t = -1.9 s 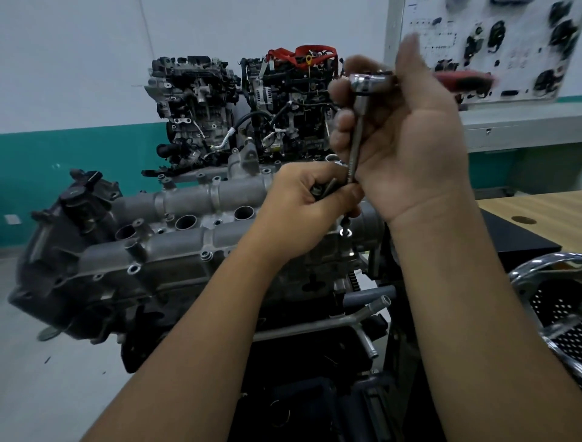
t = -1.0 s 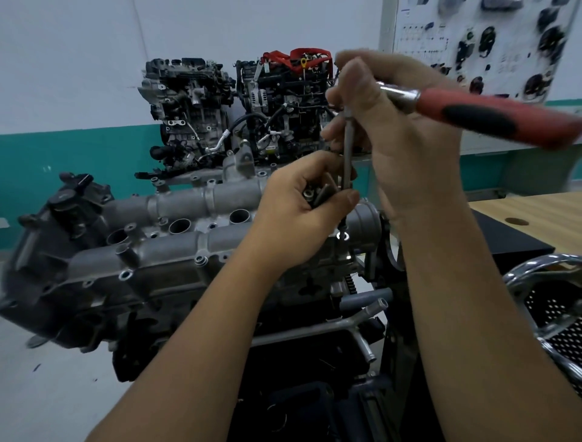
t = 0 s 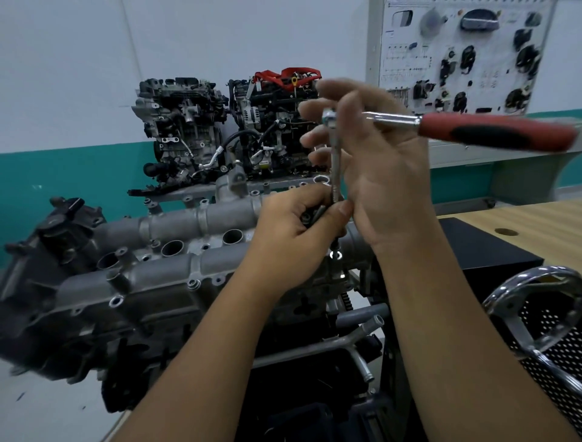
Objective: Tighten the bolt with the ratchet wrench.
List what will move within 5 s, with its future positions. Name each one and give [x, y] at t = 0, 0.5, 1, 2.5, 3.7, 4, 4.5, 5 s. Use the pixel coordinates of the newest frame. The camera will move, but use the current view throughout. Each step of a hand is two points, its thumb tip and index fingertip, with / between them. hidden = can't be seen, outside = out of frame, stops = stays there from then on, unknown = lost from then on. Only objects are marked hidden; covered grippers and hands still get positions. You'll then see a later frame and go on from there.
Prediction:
red-handled ratchet wrench with extension: [377, 118] [359, 113] [367, 121] [360, 113] [366, 122] [369, 118] [364, 112] [373, 114]
right hand: [343, 97]/[323, 95] [381, 85]/[324, 102] [322, 109]/[313, 96] [373, 97]/[332, 103] [356, 88]/[318, 102] [330, 108]/[321, 102] [384, 100]/[336, 116] [342, 116]/[336, 106]

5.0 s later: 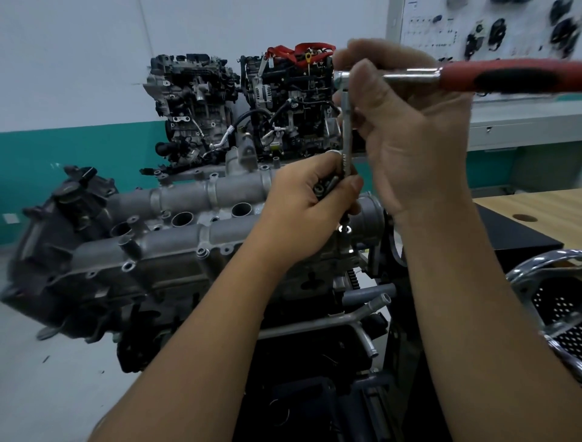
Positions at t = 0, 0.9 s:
right hand: [357, 77]/[351, 66] [398, 62]/[360, 67]

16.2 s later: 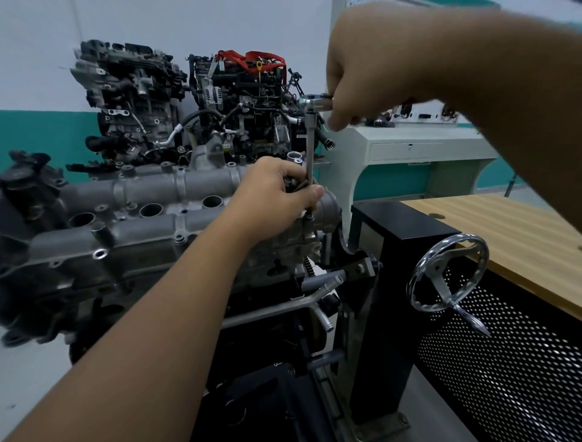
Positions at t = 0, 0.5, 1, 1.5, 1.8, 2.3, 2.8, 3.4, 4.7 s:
red-handled ratchet wrench with extension: [316, 104] [309, 108] [316, 107] [312, 110] [314, 111] [331, 126] [326, 134] [326, 113] [315, 143]
bunch of long bolts: [295, 185] [293, 184] [296, 186] [294, 185] [296, 188] [295, 186] [299, 186] [298, 187] [263, 351]
left hand: [317, 189]/[312, 200] [318, 188]/[312, 198] [318, 189]/[312, 200] [316, 191]/[312, 199] [317, 192]/[314, 201] [317, 191]/[314, 196] [322, 188]/[311, 201] [320, 188]/[312, 197] [271, 324]/[272, 330]

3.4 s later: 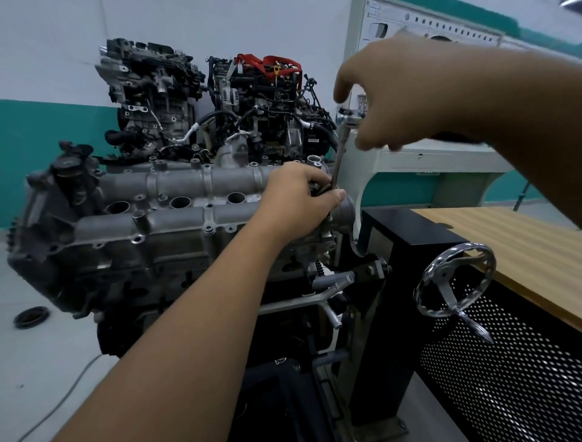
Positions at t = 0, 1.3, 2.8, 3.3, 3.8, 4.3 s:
red-handled ratchet wrench with extension: [351, 121] [340, 149] [264, 313] [266, 306] [291, 270] [285, 254]
bunch of long bolts: [319, 189] [279, 340] [223, 317] [229, 280] [225, 268] [219, 270]
long steel bolt: hidden hidden [253, 277] [260, 269] [291, 218] [280, 209]
left hand: [341, 190]/[332, 198] [286, 316]/[288, 321] [244, 282]/[243, 275] [248, 271]/[255, 271] [244, 266]/[250, 261] [240, 271]/[243, 265]
right hand: [358, 137]/[342, 108] [332, 120]/[345, 136] [271, 265]/[263, 269] [276, 252]/[267, 252] [321, 209]/[311, 208] [307, 194]/[300, 199]

